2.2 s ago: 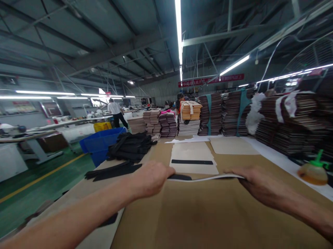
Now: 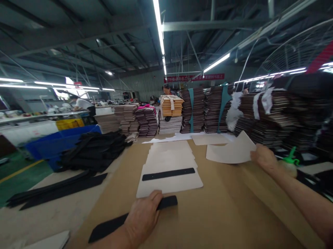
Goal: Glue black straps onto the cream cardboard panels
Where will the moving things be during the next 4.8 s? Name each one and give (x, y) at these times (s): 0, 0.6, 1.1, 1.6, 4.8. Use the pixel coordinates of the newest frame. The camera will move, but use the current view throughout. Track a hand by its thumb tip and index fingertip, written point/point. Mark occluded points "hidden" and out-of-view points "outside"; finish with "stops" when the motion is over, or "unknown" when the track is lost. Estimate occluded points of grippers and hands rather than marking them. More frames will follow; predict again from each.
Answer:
cream cardboard panel: (232, 152) outside outside stops
bunch of black straps: (133, 217) outside hidden hidden hidden
left hand: (152, 210)/(163, 196) outside unknown
right hand: (253, 151)/(252, 152) outside unknown

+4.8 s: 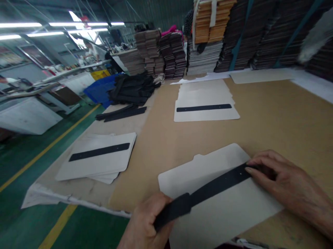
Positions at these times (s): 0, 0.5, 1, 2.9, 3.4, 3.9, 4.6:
cream cardboard panel: (216, 197) (216, 197) (216, 197) (212, 195) (215, 151) (218, 99) (201, 112)
black strap: (211, 189) (216, 189) (215, 187) (211, 190) (213, 148) (214, 99) (200, 110)
bunch of black straps: (165, 216) (179, 231) (167, 205) (188, 222) (178, 164) (168, 102) (162, 121)
left hand: (176, 212)/(177, 213) (174, 235)/(180, 219) (172, 204)/(171, 213) (169, 215)/(190, 194) unknown

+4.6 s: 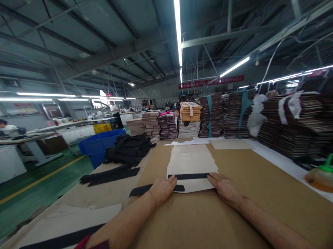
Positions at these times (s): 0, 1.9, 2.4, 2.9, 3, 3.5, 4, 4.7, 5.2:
cream cardboard panel: (230, 144) (234, 142) (242, 174) outside outside outside outside outside outside
bunch of black straps: (155, 189) hidden (175, 222) outside outside hidden outside outside outside
right hand: (218, 183)/(208, 179) (252, 143)/(256, 144) unknown

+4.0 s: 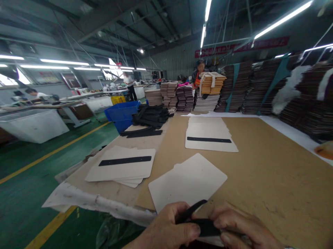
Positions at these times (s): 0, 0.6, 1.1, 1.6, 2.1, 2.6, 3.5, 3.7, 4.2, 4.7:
cream cardboard panel: (186, 185) (185, 192) (216, 199) (221, 198) stops
black strap: (204, 227) hidden hidden hidden (215, 244) (219, 204) (215, 193) stops
bunch of black straps: (182, 217) (142, 220) (174, 204) (183, 204) (187, 233) (176, 194) (174, 183) stops
left hand: (200, 230)/(196, 224) (154, 215)/(154, 213) (179, 205)/(181, 200) (184, 201)/(190, 217) outside/(199, 246) (191, 208)/(191, 209) (188, 189)/(182, 192) stops
right hand: (224, 229)/(216, 225) (215, 178)/(210, 171) (264, 224)/(255, 207) unknown

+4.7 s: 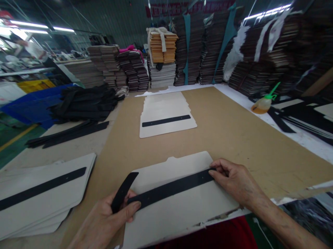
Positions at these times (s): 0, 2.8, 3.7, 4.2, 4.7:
cream cardboard panel: (177, 194) (177, 194) (179, 192) (176, 161) (174, 130)
black strap: (173, 188) (183, 185) (179, 185) (176, 157) (174, 130)
bunch of black straps: (118, 200) hidden (119, 227) (123, 180) (127, 138)
left hand: (140, 200)/(135, 203) (134, 209)/(145, 205) (130, 228)/(153, 194) unknown
right hand: (211, 171)/(210, 171) (212, 175)/(210, 174) (224, 191)/(202, 181) unknown

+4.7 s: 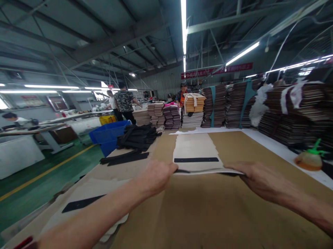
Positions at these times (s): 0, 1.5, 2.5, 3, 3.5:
cream cardboard panel: (207, 171) (197, 169) stops
black strap: (206, 170) (198, 168) stops
bunch of black straps: (169, 170) (198, 184) (133, 150) (121, 162) (121, 162)
left hand: (166, 176)/(175, 174) (210, 161)/(213, 171) (125, 156)/(132, 151) (77, 200)/(80, 181) outside

